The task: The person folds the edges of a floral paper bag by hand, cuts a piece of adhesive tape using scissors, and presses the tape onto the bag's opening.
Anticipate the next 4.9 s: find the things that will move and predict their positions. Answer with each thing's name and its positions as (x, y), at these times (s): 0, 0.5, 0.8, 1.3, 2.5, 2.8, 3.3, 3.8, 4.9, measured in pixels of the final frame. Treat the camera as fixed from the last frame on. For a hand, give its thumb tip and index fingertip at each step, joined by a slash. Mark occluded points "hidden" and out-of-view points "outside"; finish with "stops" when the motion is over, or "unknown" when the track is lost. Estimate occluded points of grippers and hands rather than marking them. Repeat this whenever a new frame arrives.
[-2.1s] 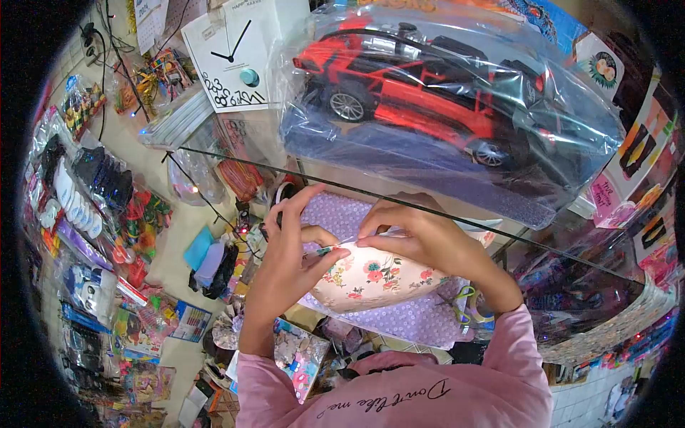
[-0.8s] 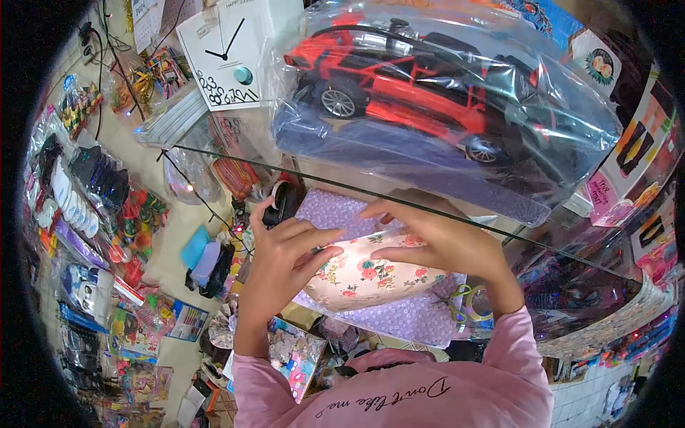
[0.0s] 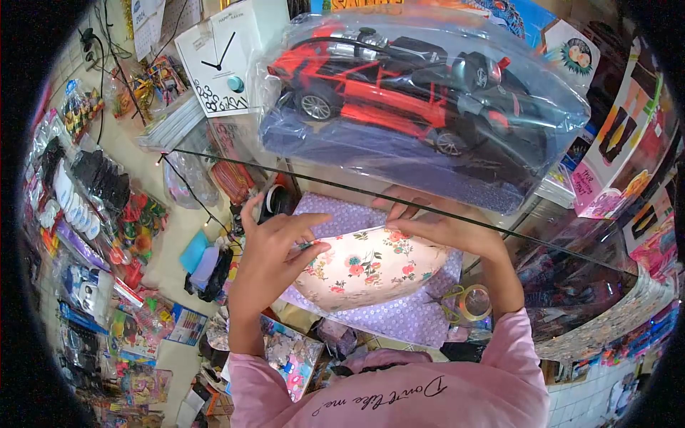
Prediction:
left hand: (325, 248)/(326, 220) (369, 250)/(366, 203) (371, 245)/(361, 214) (367, 240)/(350, 211) (361, 232)/(360, 213) (360, 232)/(359, 218) (364, 235)/(359, 225) (362, 233)/(356, 229) (333, 238)/(331, 216)
right hand: (393, 231)/(380, 207) (401, 236)/(386, 201) (399, 239)/(384, 205) (399, 228)/(388, 197) (421, 234)/(414, 214) (421, 237)/(414, 218) (420, 234)/(413, 217) (421, 231)/(415, 217) (421, 234)/(413, 209)

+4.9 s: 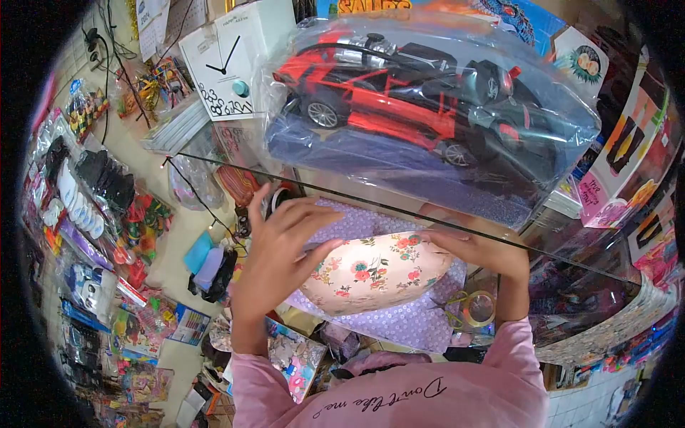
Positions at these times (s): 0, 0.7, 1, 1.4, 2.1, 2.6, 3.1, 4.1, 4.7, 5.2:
pink floral paper bag: (374, 273) (377, 272) (365, 271) (368, 270) (377, 280) (377, 278) (383, 272) (406, 279) (365, 276) (370, 278)
left hand: (338, 246)/(337, 224) (335, 245)/(326, 242) (266, 240)/(263, 232) (290, 280)/(271, 254) (331, 290)/(325, 296) (337, 291)/(348, 284) (354, 295)/(356, 283) (409, 264)/(415, 247) (373, 309)/(352, 315) (360, 299)/(353, 302)
right hand: (427, 242)/(419, 217) (431, 242)/(429, 227) (434, 238)/(434, 216) (464, 242)/(476, 223) (445, 270)/(456, 263) (403, 287)/(403, 269) (455, 264)/(460, 262) (435, 284)/(440, 273) (395, 293)/(403, 271) (402, 296)/(402, 285)

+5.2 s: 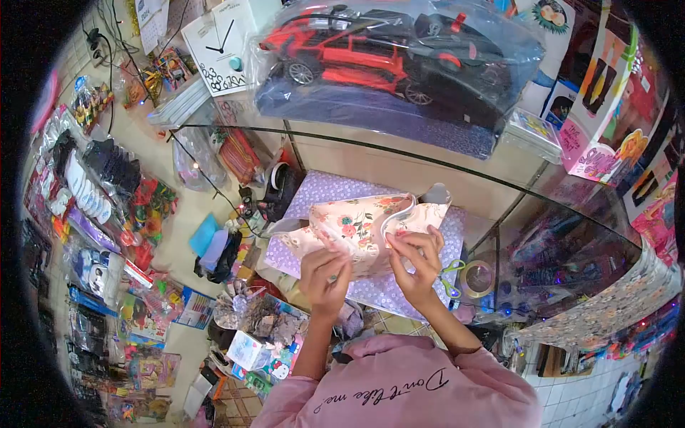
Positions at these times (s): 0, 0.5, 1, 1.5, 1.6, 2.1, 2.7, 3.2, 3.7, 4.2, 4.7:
pink floral paper bag: (358, 233) (350, 231) (358, 230) (361, 228) (359, 225) (358, 221) (366, 227) (369, 225) (354, 220) (361, 227) (356, 232)
left hand: (348, 256)/(340, 255) (326, 248)/(287, 266) (334, 250)/(333, 250) (349, 244)/(350, 238) (351, 245)/(350, 236) (367, 251)/(362, 229) (372, 251)/(365, 228) (372, 252)/(366, 228) (371, 249)/(364, 228) (374, 253)/(369, 229) (374, 256)/(371, 232)
right hand: (391, 253)/(389, 240) (383, 251)/(383, 237) (384, 250)/(384, 238) (378, 243)/(377, 228) (377, 242)/(376, 226) (380, 240)/(375, 222) (407, 206)/(401, 192) (396, 197)/(396, 182) (371, 220)/(370, 202) (322, 200)/(325, 192) (317, 208)/(321, 200)

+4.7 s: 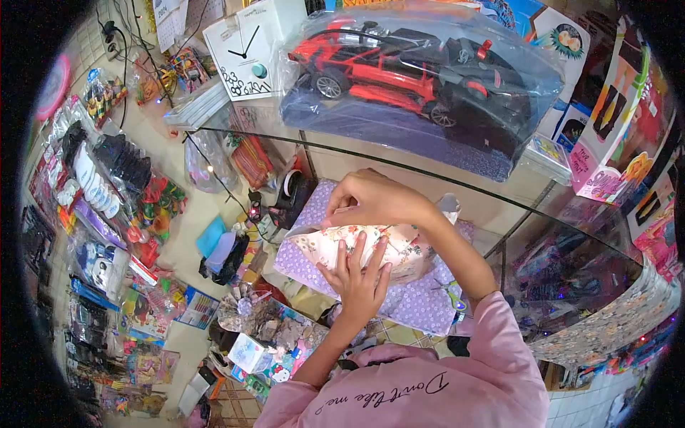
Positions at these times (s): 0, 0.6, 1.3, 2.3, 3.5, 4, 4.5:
pink floral paper bag: (370, 244) (373, 237) (370, 227) (379, 234) (381, 226) (372, 222) (372, 224)
left hand: (386, 267)/(384, 244) (387, 266)/(385, 243) (386, 266)/(378, 240) (386, 265)/(388, 243) (385, 257)/(384, 234) (385, 257)/(385, 234) (386, 264)/(369, 233)
right hand: (334, 219)/(338, 211) (332, 215)/(341, 214) (397, 262)/(394, 245) (428, 217)/(424, 196) (419, 195)/(418, 191) (404, 249)/(400, 233) (401, 249)/(393, 229)

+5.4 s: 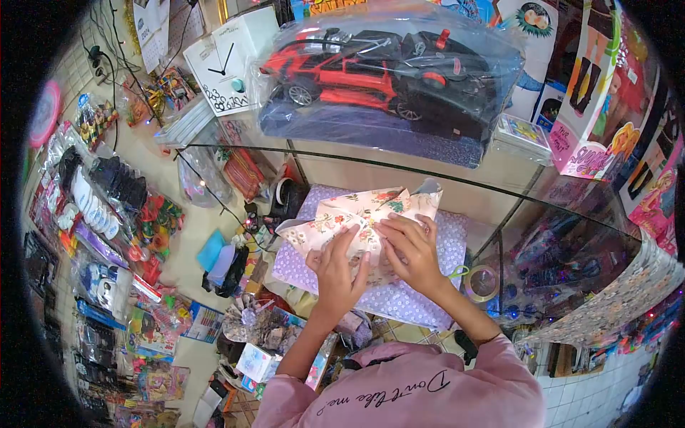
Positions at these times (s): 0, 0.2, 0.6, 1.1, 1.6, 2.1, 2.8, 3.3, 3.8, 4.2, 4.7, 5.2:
pink floral paper bag: (362, 227) (361, 227) (361, 226) (364, 230) (359, 241) stops
roll of clear adhesive tape: (483, 282) (483, 282) (483, 282) (483, 282) (483, 282) (486, 281) (481, 289) (475, 316) (472, 291) (491, 272) (498, 271) (500, 276)
left hand: (367, 257)/(354, 231) (364, 259)/(354, 231) (369, 264)/(366, 238) (376, 281)/(375, 257) (453, 328)/(458, 318) (478, 326)/(475, 314) (476, 307)/(474, 296) (471, 313)/(470, 310) (442, 292)/(440, 291) (442, 299)/(439, 298) (438, 301)/(435, 301) (450, 317)/(447, 316)
right hand: (386, 245)/(380, 228) (384, 247)/(379, 228) (384, 247)/(381, 229) (398, 260)/(392, 242) (462, 306)/(463, 290) (486, 301)/(486, 292) (486, 313)/(487, 302) (471, 331)/(470, 319) (476, 311)/(473, 306) (482, 286)/(487, 283) (485, 286)/(490, 276) (456, 289)/(457, 272)

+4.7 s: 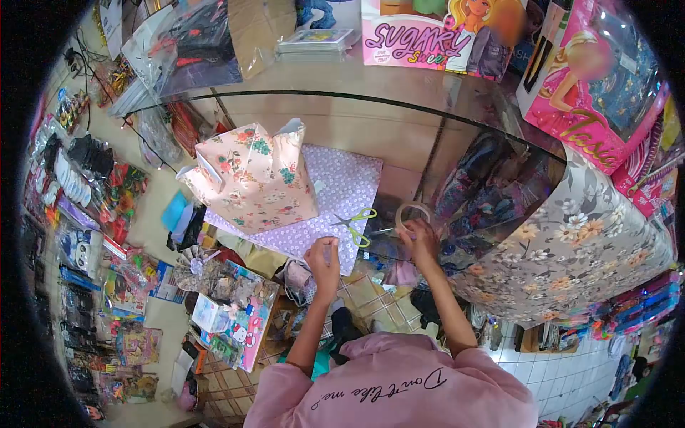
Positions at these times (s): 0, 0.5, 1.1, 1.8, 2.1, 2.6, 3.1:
green-handled scissors: (355, 225) (351, 225) (388, 246) (395, 271) (392, 294) (396, 293) (388, 280)
left hand: (335, 243)/(334, 243) (345, 261)/(343, 260) (343, 259)/(344, 258) (343, 266)/(344, 264) (356, 268)/(343, 253) (361, 271)/(342, 255) (370, 275)/(352, 258)
right hand: (398, 234)/(405, 223) (360, 233)/(364, 215) (387, 259)/(384, 244) (397, 264)/(385, 272) (400, 296)/(382, 295) (396, 304)/(391, 294) (378, 282)/(385, 267)

